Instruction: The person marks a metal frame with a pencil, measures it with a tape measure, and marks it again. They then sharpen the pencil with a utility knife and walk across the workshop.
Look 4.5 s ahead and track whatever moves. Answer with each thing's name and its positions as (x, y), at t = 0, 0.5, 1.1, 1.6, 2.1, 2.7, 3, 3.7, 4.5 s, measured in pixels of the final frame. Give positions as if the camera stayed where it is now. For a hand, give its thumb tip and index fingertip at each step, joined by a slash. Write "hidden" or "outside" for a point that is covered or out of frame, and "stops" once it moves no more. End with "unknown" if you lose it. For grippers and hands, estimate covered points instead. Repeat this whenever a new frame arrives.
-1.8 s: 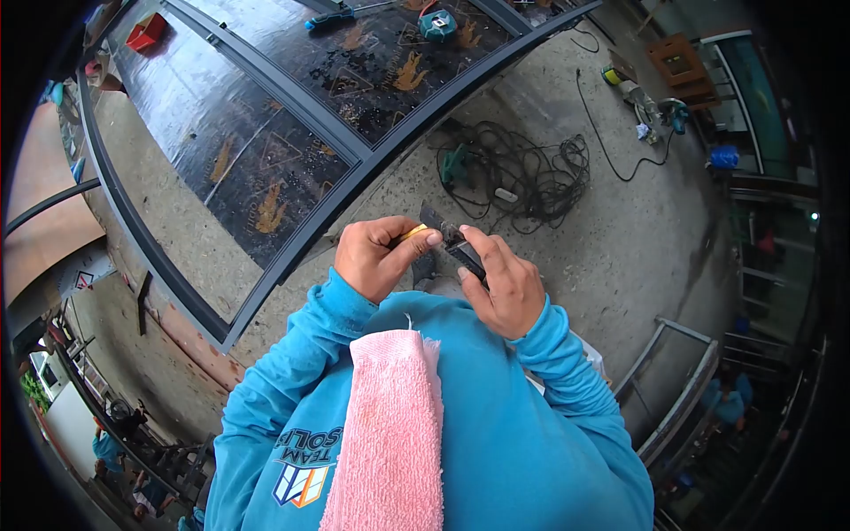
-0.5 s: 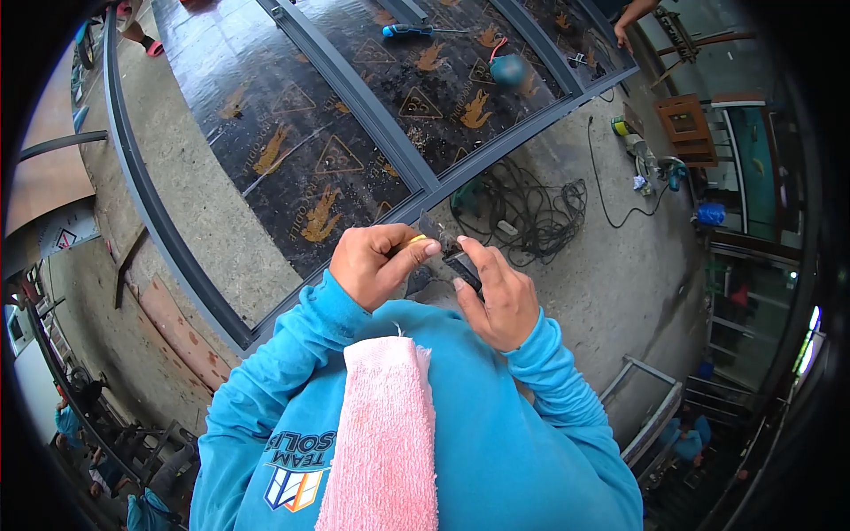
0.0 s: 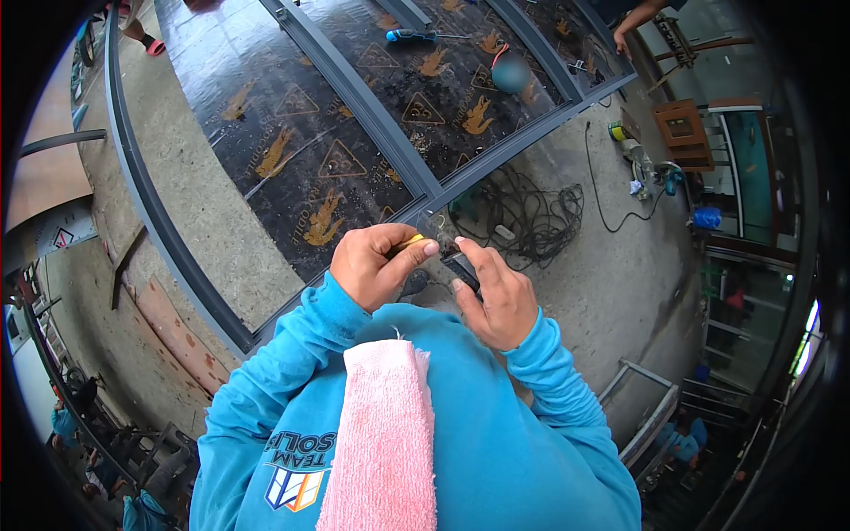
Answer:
yellow pencil: (413, 240) (430, 233) (423, 256) (496, 252) (530, 278) (537, 279) (542, 279) (556, 266) (550, 274)
black utility knife: (457, 262) (449, 268) (472, 278) (503, 282) (545, 303) (570, 294) (571, 292) (565, 288) (577, 286)
left hand: (433, 249)/(424, 243) (430, 255)/(424, 248) (441, 265)/(424, 267) (490, 272)/(474, 275) (530, 293)/(531, 277) (545, 286)/(535, 286) (553, 285)/(542, 284) (559, 281)/(548, 278) (563, 280)/(550, 278)
right hand: (460, 285)/(464, 237) (454, 293)/(457, 245) (473, 299)/(480, 253) (506, 305)/(517, 263) (547, 321)/(558, 285) (570, 312)/(582, 278) (571, 309)/(582, 276) (566, 306)/(574, 272) (576, 302)/(586, 269)

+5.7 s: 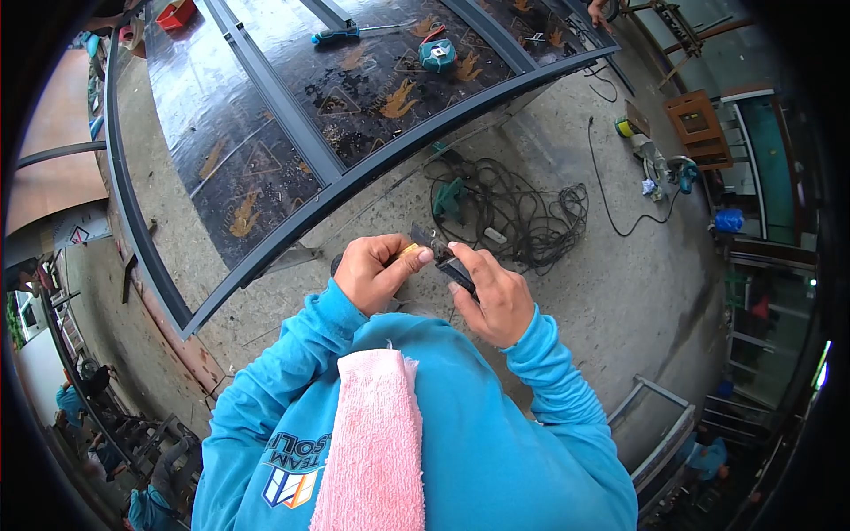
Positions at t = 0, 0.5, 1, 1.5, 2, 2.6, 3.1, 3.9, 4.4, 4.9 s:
yellow pencil: (409, 250) (407, 252) (395, 257) (397, 259) (396, 262) (409, 256) (415, 249) (415, 247) (386, 253) (378, 234)
black utility knife: (450, 264) (448, 268) (440, 272) (441, 278) (437, 281) (435, 283) (436, 278) (436, 276) (428, 268) (523, 267)
left hand: (419, 258)/(414, 261) (417, 261)/(418, 257) (408, 265)/(398, 274) (417, 268)/(402, 274) (419, 268)/(410, 265) (415, 275)/(414, 265) (414, 276)/(395, 275) (416, 272)/(407, 268) (405, 261)/(403, 261) (387, 241)/(380, 255)
right hand: (457, 288)/(458, 240) (456, 292)/(456, 244) (449, 296)/(447, 249) (449, 302)/(449, 254) (447, 306)/(444, 260) (445, 305)/(440, 260) (447, 302)/(444, 255) (447, 300)/(444, 253) (436, 293)/(433, 246) (507, 279)/(529, 268)

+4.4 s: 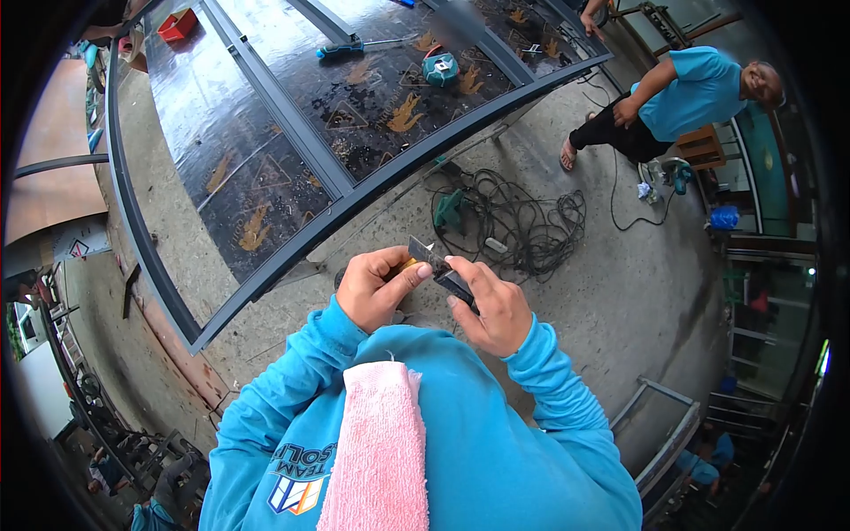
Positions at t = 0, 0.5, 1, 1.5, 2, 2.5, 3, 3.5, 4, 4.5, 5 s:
yellow pencil: (409, 263) (401, 245) (420, 262) (524, 281) (621, 328) (629, 328) (618, 322) (618, 315) (626, 308) (622, 304) (602, 317)
black utility knife: (449, 276) (532, 273) (566, 302) (602, 334) (637, 368) (621, 351) (631, 346) (636, 342) (632, 331) (625, 328) (627, 312)
left hand: (428, 270)/(424, 271) (410, 251)/(401, 265) (435, 263)/(415, 283) (530, 285)/(530, 276) (619, 334)/(622, 324) (632, 338)/(624, 326) (626, 329)/(611, 328) (624, 324)/(616, 311) (628, 317)/(617, 315) (623, 316)/(615, 308) (608, 326)/(596, 329)
right hand: (457, 300)/(455, 255) (516, 286)/(536, 275) (588, 497)/(581, 502) (639, 449)/(632, 449) (628, 383)/(647, 363) (611, 368)/(637, 345) (619, 363)/(646, 343) (625, 358)/(650, 338) (622, 350)/(647, 328) (617, 347)/(641, 323) (619, 324)/(612, 319)

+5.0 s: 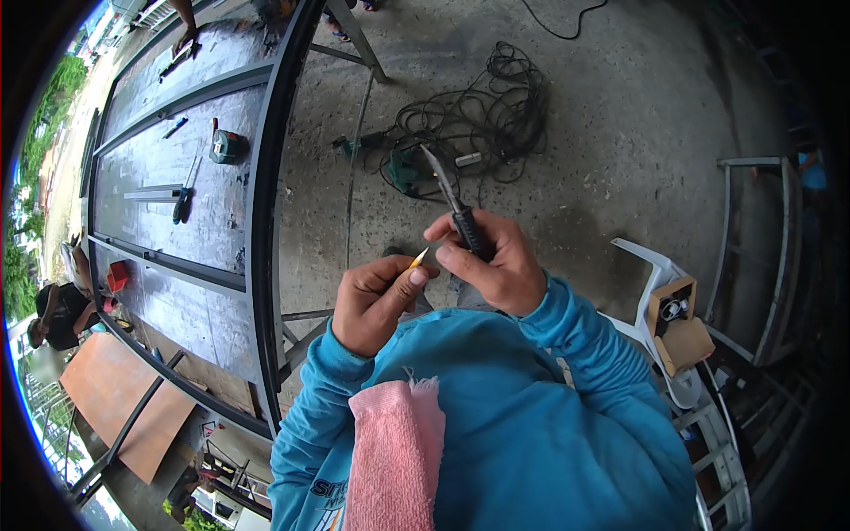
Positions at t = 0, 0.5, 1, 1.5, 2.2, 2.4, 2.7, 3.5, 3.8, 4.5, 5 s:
yellow pencil: (416, 263) (332, 306) (251, 346) (239, 348) (233, 353) (224, 350) (232, 341) (326, 265) (328, 261) (466, 267) (639, 266)
black utility knife: (461, 214) (399, 227) (285, 347) (264, 363) (245, 364) (246, 365) (246, 350) (400, 241) (490, 224) (496, 271) (640, 295)
left hand: (424, 273)/(434, 275) (324, 313)/(355, 326) (253, 353)/(265, 344) (237, 363)/(254, 347) (235, 359)/(249, 354) (224, 363)/(240, 361) (236, 344)/(251, 348) (321, 273)/(346, 253) (312, 235)/(331, 234) (463, 250)/(461, 243) (655, 284)/(639, 281)
right hand: (445, 252)/(440, 247) (362, 261)/(363, 262) (301, 367)/(283, 330) (281, 377)/(256, 346) (262, 375)/(236, 347) (263, 376)/(237, 348) (264, 364)/(237, 334) (382, 278)/(388, 255) (472, 251)/(473, 235) (469, 294)/(472, 287) (636, 284)/(631, 281)

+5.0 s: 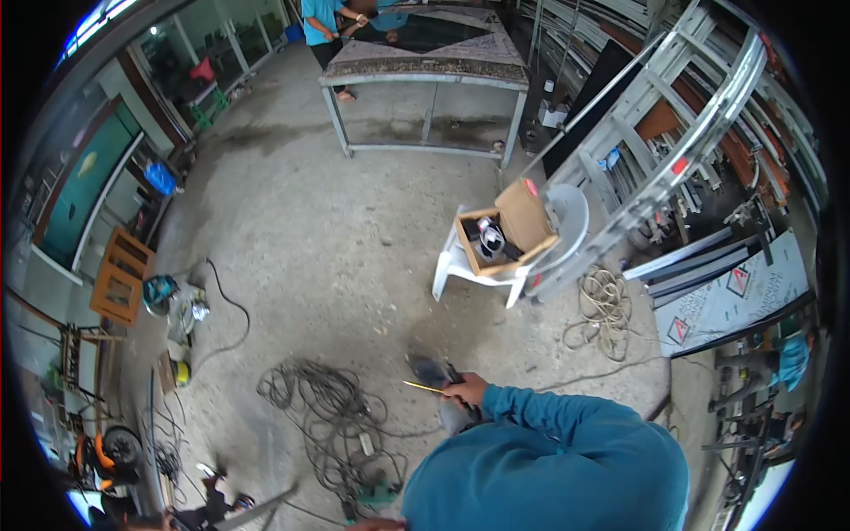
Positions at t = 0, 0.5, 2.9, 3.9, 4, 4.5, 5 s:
yellow pencil: (426, 388) (353, 255) hidden (235, 62) (230, 66) (209, 97) (207, 99)
black utility knife: (456, 380) (374, 251) (287, 63) (235, 61) (229, 66) (215, 92) (226, 89)
left hand: (395, 525)/(402, 512) (203, 193)/(230, 191) (223, 21)/(227, 17) (233, 62)/(234, 64) (229, 65)/(231, 67) (208, 97)/(208, 99) (213, 117)/(214, 117)
right hand: (443, 391)/(443, 392) (362, 256)/(362, 264) (281, 64)/(283, 64) (236, 61)/(236, 62) (229, 66)/(230, 67) (215, 92)/(217, 93) (224, 91)/(226, 91)

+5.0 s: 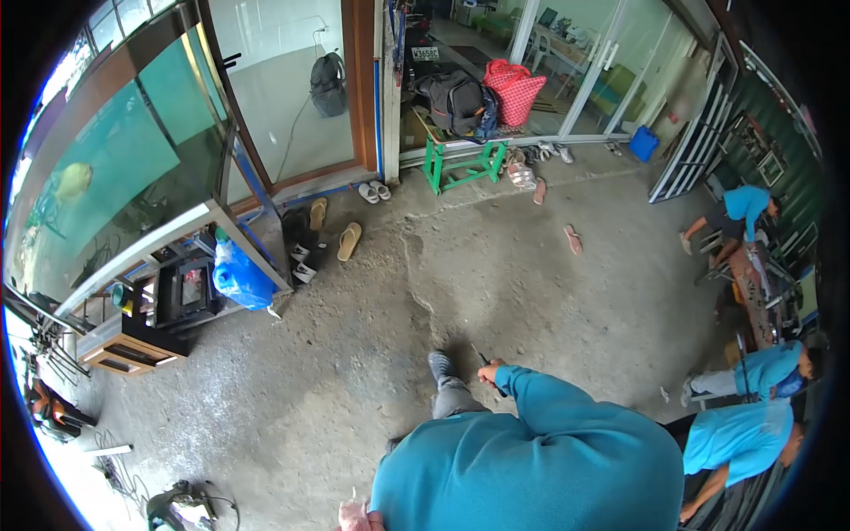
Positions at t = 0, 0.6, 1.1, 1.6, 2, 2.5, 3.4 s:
yellow pencil: (407, 392) (423, 299) (426, 305) (429, 311) (260, 458) (218, 454) (125, 397)
black utility knife: (487, 365) (535, 289) (531, 442) (445, 396) (352, 333) (213, 425) (120, 388)
left hand: (357, 503)/(359, 507) (408, 310)/(407, 309) (447, 284)/(445, 288) (413, 312)/(404, 315) (272, 461)/(275, 464) (210, 469)/(220, 470) (161, 516)/(169, 520)
right hand: (477, 373)/(481, 375) (527, 293)/(528, 297) (525, 438)/(520, 440) (499, 368)/(503, 371) (352, 345)/(358, 347) (216, 437)/(220, 433) (126, 396)/(127, 396)

